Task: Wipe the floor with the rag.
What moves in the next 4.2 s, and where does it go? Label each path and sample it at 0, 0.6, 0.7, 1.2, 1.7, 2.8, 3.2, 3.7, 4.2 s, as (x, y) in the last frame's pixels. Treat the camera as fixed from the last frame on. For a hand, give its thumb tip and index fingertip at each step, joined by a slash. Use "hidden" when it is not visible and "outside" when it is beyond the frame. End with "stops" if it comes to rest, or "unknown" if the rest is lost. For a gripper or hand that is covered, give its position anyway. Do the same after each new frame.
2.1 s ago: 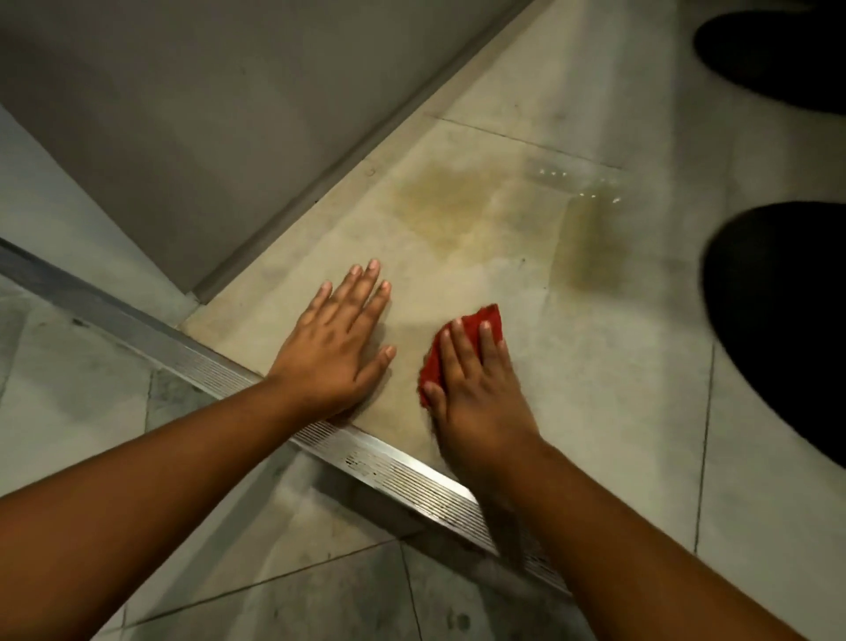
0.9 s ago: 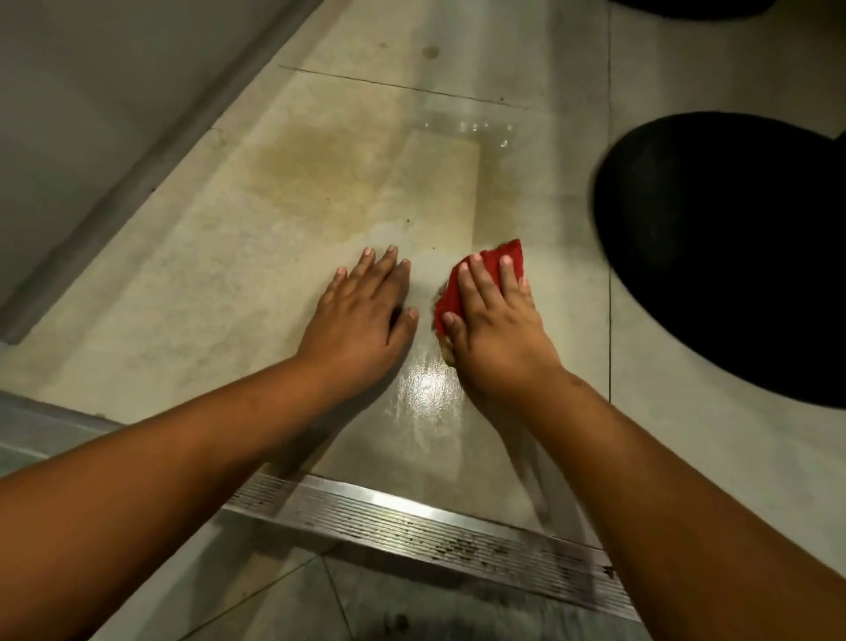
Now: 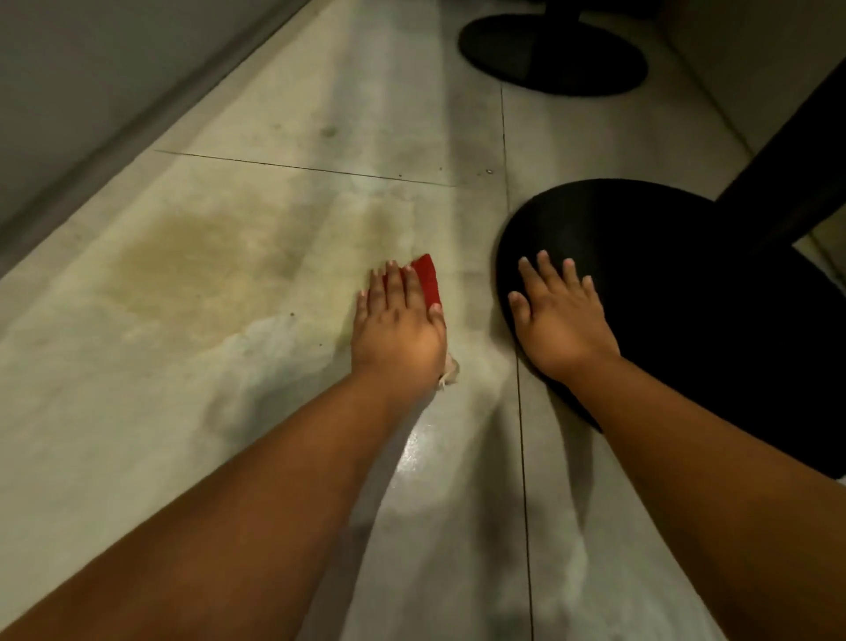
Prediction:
red rag: (411, 293) (457, 233) (459, 248) (463, 264) (462, 251) (451, 304) (435, 257) (411, 230) (409, 285)
left hand: (430, 304)/(403, 262) (478, 248)/(466, 215) (479, 261)/(469, 228) (484, 279)/(475, 242) (481, 266)/(471, 234) (472, 329)/(468, 286) (451, 275)/(442, 238) (427, 244)/(418, 214) (425, 304)/(418, 262)

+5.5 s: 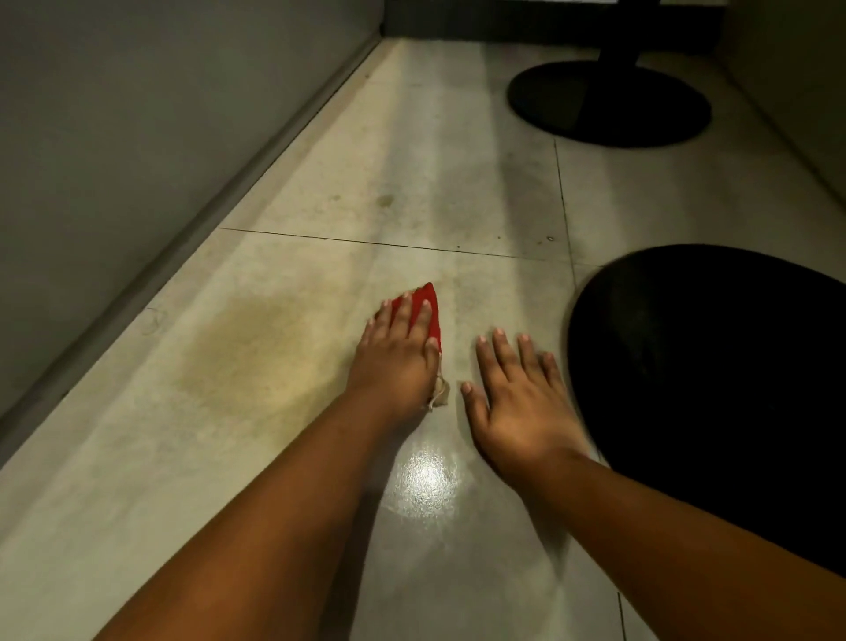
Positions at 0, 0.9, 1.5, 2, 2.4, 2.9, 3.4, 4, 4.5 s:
red rag: (412, 320) (431, 283) (433, 300) (429, 311) (430, 325) (435, 327) (430, 344) (436, 279) (430, 290)
left hand: (432, 335)/(423, 296) (447, 296)/(437, 262) (448, 316)/(439, 280) (446, 329)/(437, 291) (446, 343)/(437, 303) (451, 344)/(443, 302) (450, 360)/(439, 315) (451, 290)/(440, 258) (443, 299)/(436, 267)

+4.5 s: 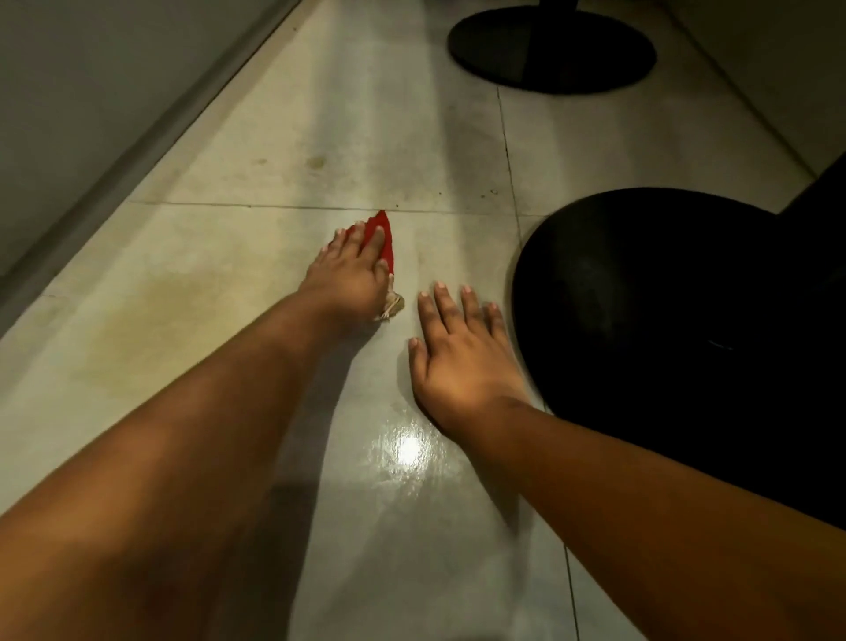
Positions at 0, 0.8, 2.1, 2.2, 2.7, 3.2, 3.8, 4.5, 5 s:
red rag: (369, 247) (351, 357) (370, 236) (367, 264) (307, 315) (270, 384) (304, 253) (305, 253) (303, 288)
left hand: (383, 256)/(375, 222) (372, 383)/(370, 322) (386, 247)/(376, 214) (383, 277)/(374, 238) (325, 329)/(309, 283) (295, 397)/(281, 337) (321, 261)/(310, 221) (319, 264)/(311, 227) (322, 305)/(318, 259)
right hand: (416, 332)/(425, 283) (416, 329)/(429, 279) (416, 327)/(427, 277) (415, 328)/(426, 277) (415, 328)/(429, 279) (354, 316)/(355, 264) (354, 311)/(366, 261) (362, 304)/(367, 258) (363, 303)/(368, 260)

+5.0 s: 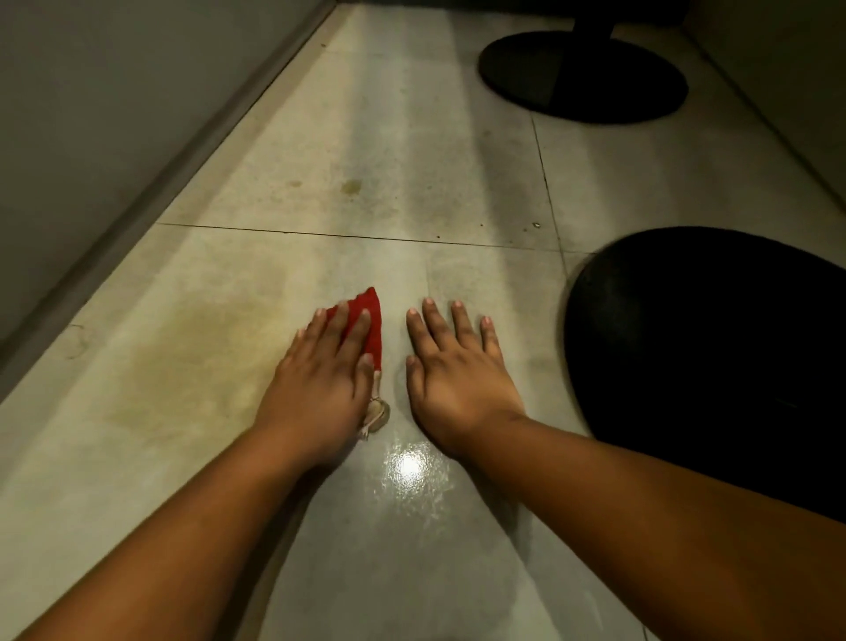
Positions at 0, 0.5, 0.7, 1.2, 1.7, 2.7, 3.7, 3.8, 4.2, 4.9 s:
red rag: (349, 334) (336, 419) (339, 329) (335, 327) (307, 502) (254, 401) (276, 324) (271, 340) (261, 365) (242, 524)
left hand: (370, 355)/(364, 302) (354, 450)/(354, 382) (359, 341)/(345, 295) (358, 342)/(339, 297) (341, 528)/(318, 451) (282, 421)/(264, 361) (292, 332)/(275, 290) (293, 354)/(278, 307) (284, 380)/(268, 329) (266, 567)/(266, 479)
right hand: (410, 351)/(413, 303) (413, 350)/(415, 302) (412, 350)/(415, 302) (408, 347)/(411, 299) (392, 389)/(395, 330) (334, 406)/(356, 344) stops

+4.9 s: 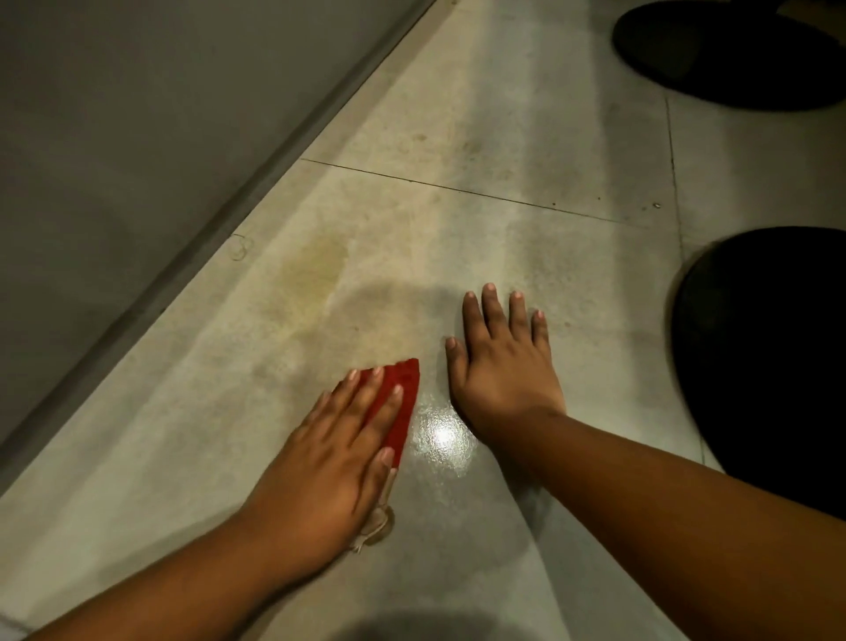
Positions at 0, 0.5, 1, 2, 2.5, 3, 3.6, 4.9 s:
red rag: (375, 410) (379, 442) (424, 458) (405, 392) (379, 349) (362, 320) (333, 269) (285, 251)
left hand: (391, 447)/(396, 380) (396, 474)/(394, 401) (460, 485)/(447, 411) (311, 429)/(273, 366) (315, 427)/(275, 366) (313, 426)/(269, 365) (305, 419)/(250, 364) (306, 417)/(249, 363)
right hand: (454, 336)/(473, 289) (453, 338)/(474, 291) (494, 390)/(519, 337) (368, 421)/(383, 359) (345, 376)/(355, 322) (331, 346)/(341, 297) (301, 284)/(317, 243) (253, 263)/(267, 226)

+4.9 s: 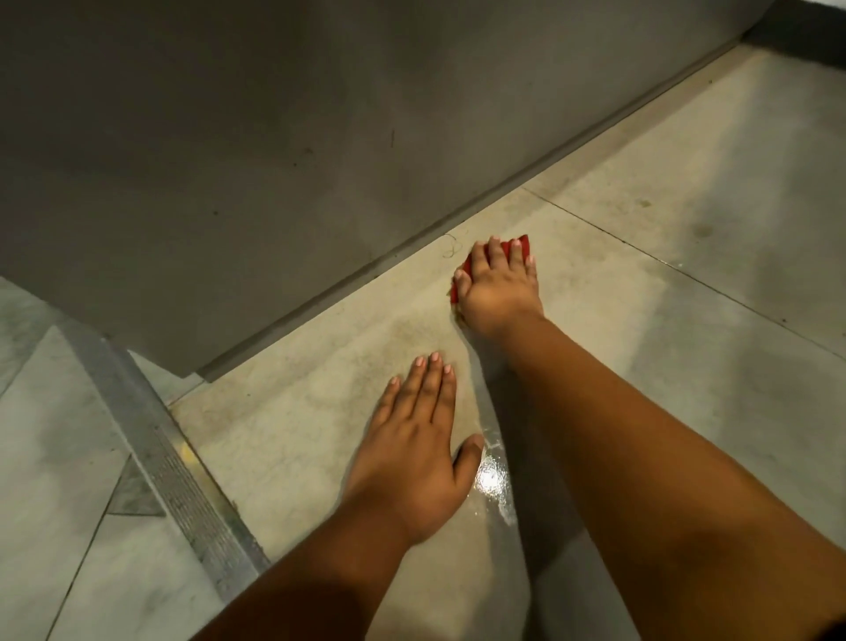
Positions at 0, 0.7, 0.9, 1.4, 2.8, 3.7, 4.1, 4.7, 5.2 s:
red rag: (492, 266) (526, 292) (548, 335) (561, 322) (574, 340) (535, 310) (538, 266) (567, 380) (564, 410)
right hand: (464, 267)/(483, 238) (498, 291)/(520, 262) (517, 336)/(540, 299) (531, 319)/(557, 288) (540, 341)/(569, 306) (501, 307)/(536, 277) (505, 262)/(536, 237) (528, 389)/(559, 350) (525, 418)/(558, 376)

